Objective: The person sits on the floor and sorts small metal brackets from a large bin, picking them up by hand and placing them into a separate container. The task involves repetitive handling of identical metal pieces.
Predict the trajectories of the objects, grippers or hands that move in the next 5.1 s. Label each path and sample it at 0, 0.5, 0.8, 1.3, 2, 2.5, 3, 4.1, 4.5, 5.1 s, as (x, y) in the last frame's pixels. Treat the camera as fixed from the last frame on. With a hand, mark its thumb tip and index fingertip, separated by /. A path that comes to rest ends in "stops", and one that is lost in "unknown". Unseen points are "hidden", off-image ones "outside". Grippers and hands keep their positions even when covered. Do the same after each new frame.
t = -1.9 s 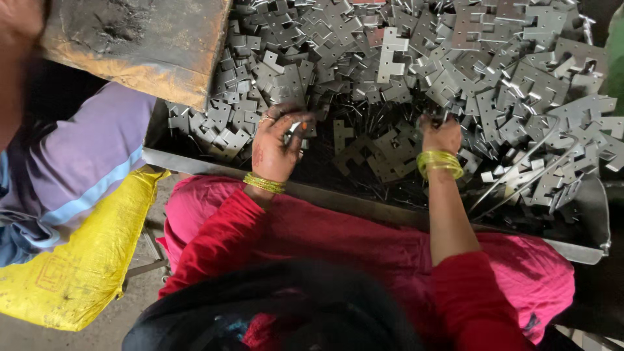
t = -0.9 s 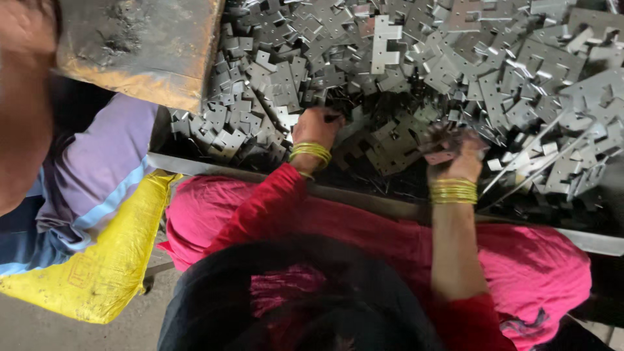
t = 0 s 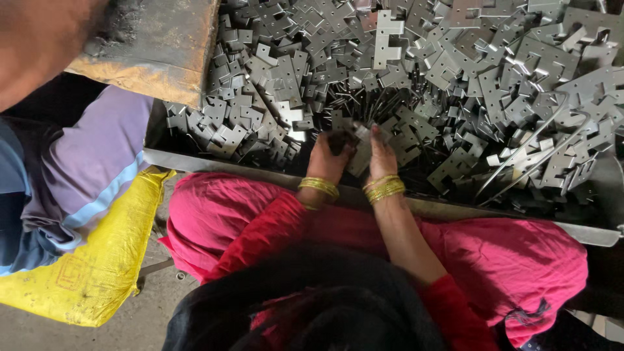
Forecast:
steel hinge bracket: (359, 146) (295, 104) (197, 43) (228, 69) (195, 27) (153, 14) (153, 14) hidden hidden hidden
steel hinge bracket: hidden hidden hidden hidden hidden (415, 125) (411, 163) (402, 136) (348, 133) (282, 78)
left hand: (352, 148)/(342, 135) (279, 111)/(276, 103) (187, 55)/(185, 48) (218, 83)/(215, 76) (186, 46)/(178, 41) (294, 71)/(293, 68) (356, 91)/(357, 87) (380, 140)/(372, 129) (347, 139)/(339, 126) (282, 86)/(274, 77)
right hand: (376, 128)/(368, 135) (399, 141)/(412, 123) (396, 156)/(394, 138) (385, 159)/(388, 135) (368, 122)/(379, 126) (419, 127)/(420, 122) (410, 151)/(405, 145) (405, 135)/(397, 147) (400, 123)/(408, 118) (404, 148)/(414, 138)

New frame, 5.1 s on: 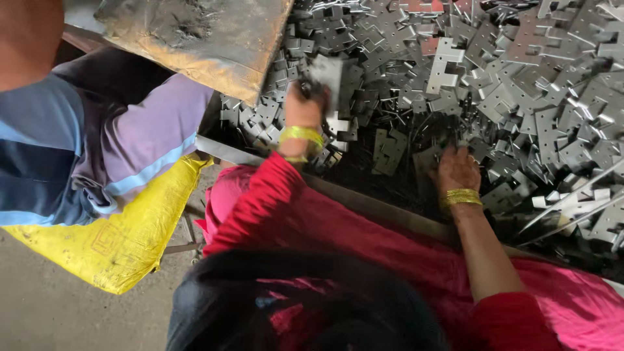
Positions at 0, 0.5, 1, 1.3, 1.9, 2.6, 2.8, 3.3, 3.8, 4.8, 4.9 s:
steel hinge bracket: (325, 80) (202, 20) stops
steel hinge bracket: hidden (475, 134) (452, 143) (437, 149) (412, 159) (335, 129) (338, 123) (231, 34) hidden hidden hidden
steel hinge bracket: hidden hidden hidden hidden hidden hidden hidden (419, 143) (435, 139) hidden hidden
left hand: (319, 89)/(312, 79) (245, 45)/(217, 23) (321, 97)/(317, 83) (317, 100)/(318, 93) (363, 112)/(365, 99) (331, 139)/(329, 133) (321, 124)/(321, 118) (220, 42)/(215, 31) (217, 6)/outside (316, 92)/(313, 78) (320, 87)/(315, 72)
right hand: (435, 161)/(446, 151) (477, 121)/(481, 123) (398, 132)/(410, 129) (398, 139)/(410, 136) (409, 146)/(408, 143) (403, 150)/(415, 140) (419, 149)/(420, 143) (419, 156)/(444, 135) (434, 138)/(438, 133) (423, 110)/(426, 113) (418, 111)/(426, 111)

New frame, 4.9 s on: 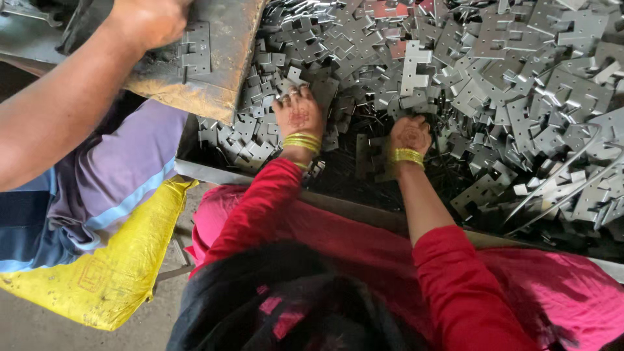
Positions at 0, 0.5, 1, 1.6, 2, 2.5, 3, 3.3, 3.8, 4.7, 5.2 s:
steel hinge bracket: hidden (481, 135) (389, 150) (318, 143) (321, 141) (227, 55) (151, 47) stops
steel hinge bracket: (363, 156) (363, 156) (363, 156) (363, 156) (363, 156) (363, 156) (363, 156) (361, 149) (359, 136) (373, 158) (351, 143)
steel hinge bracket: hidden hidden hidden hidden hidden hidden (484, 134) (513, 163) (407, 160) hidden hidden
left hand: (310, 103)/(304, 89) (307, 115)/(293, 94) (371, 143)/(365, 135) (312, 146)/(308, 139) (313, 149)/(307, 136) (227, 78)/(215, 65) (246, 79)/(225, 66) (373, 146)/(372, 138) (360, 137)/(354, 129) (366, 158)/(361, 146) (340, 140)/(336, 126)
right hand: (409, 120)/(417, 119) (459, 128)/(465, 125) (410, 145)/(402, 147) (383, 150)/(401, 139) (439, 133)/(441, 134) (422, 149)/(442, 144) (469, 136)/(488, 131) (540, 145)/(526, 146) (405, 152)/(402, 150) (462, 149)/(467, 131) (465, 189)/(457, 180)

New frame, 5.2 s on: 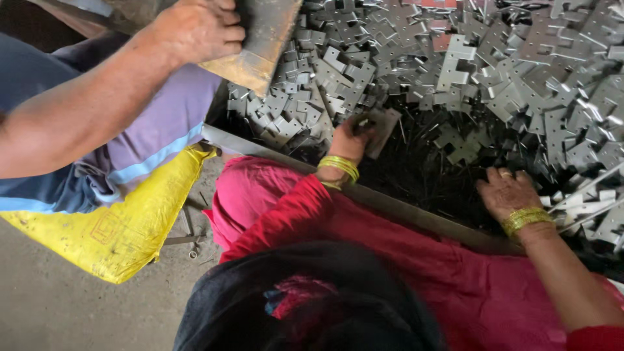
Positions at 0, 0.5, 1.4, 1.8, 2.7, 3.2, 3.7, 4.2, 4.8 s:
steel hinge bracket: (380, 132) (328, 88) (230, 4) (230, 4) hidden hidden hidden hidden hidden
steel hinge bracket: hidden (525, 175) (518, 172) (514, 170) (454, 159) (408, 143) outside (252, 20) (252, 20)
steel hinge bracket: hidden hidden hidden hidden hidden hidden hidden (505, 137) (472, 148)
left hand: (369, 128)/(366, 113) outside (441, 132)/(433, 131) (454, 131)/(439, 123) (445, 135)/(444, 124) (396, 145)/(398, 137) (251, 11)/(242, 8) (288, 58)/(266, 39) (352, 68)/(350, 52)
right hand: (491, 194)/(483, 184) (537, 166)/(540, 150) (444, 166)/(446, 163) (549, 160)/(530, 160) (470, 149)/(448, 155) (486, 152)/(488, 158) (487, 166)/(492, 149) (512, 123)/(511, 121) (490, 144)/(511, 143)

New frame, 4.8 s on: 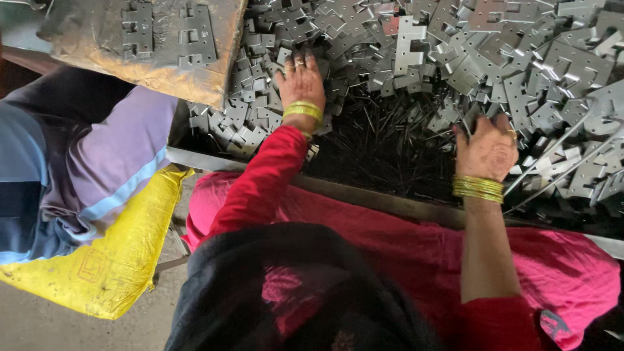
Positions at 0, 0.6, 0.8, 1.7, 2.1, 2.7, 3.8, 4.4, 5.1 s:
steel hinge bracket: (438, 136) (414, 149) (400, 152) (346, 142) (261, 49) (195, 30) stops
steel hinge bracket: hidden hidden hidden hidden hidden hidden hidden (351, 104) (375, 141)
left hand: (311, 72)/(306, 57) (320, 87)/(321, 78) (376, 108)/(375, 101) (342, 139)/(337, 134) (251, 56)/(250, 53) (285, 81)/(266, 66) (291, 89)/(287, 87) (341, 98)/(333, 75) (363, 149)/(362, 139)
right hand: (454, 129)/(474, 126) (416, 136)/(414, 132) (418, 136)/(405, 135) (455, 173)/(454, 157) (431, 165)/(427, 150) (428, 135)/(412, 119) (370, 119)/(382, 114) (414, 141)/(415, 138) (386, 129)/(385, 132)

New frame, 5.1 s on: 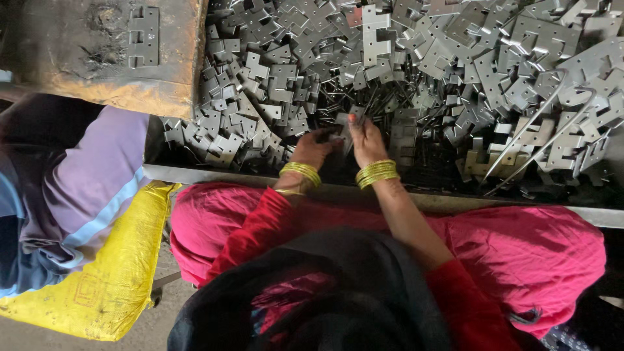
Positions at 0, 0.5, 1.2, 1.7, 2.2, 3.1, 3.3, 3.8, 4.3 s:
steel hinge bracket: (349, 132) (333, 133) (322, 126) (242, 85) (147, 36) (147, 36) (147, 36) hidden hidden
steel hinge bracket: hidden hidden (418, 124) (419, 131) (421, 137) (343, 138) (342, 133) (319, 124) hidden
left hand: (338, 141)/(337, 131) (323, 140)/(322, 128) (315, 132)/(314, 120) (131, 42)/(113, 35) (328, 101)/(325, 94) (343, 145)/(335, 130) (337, 141)/(328, 127) (321, 131)/(311, 121) (144, 43)/(122, 33)
right hand: (358, 118)/(359, 121) (419, 149)/(407, 122) (407, 111)/(412, 104) (371, 121)/(383, 112) (434, 118)/(433, 113) (370, 122)/(375, 117) (415, 136)/(438, 112) (412, 113)/(423, 97) (372, 115)/(372, 111)

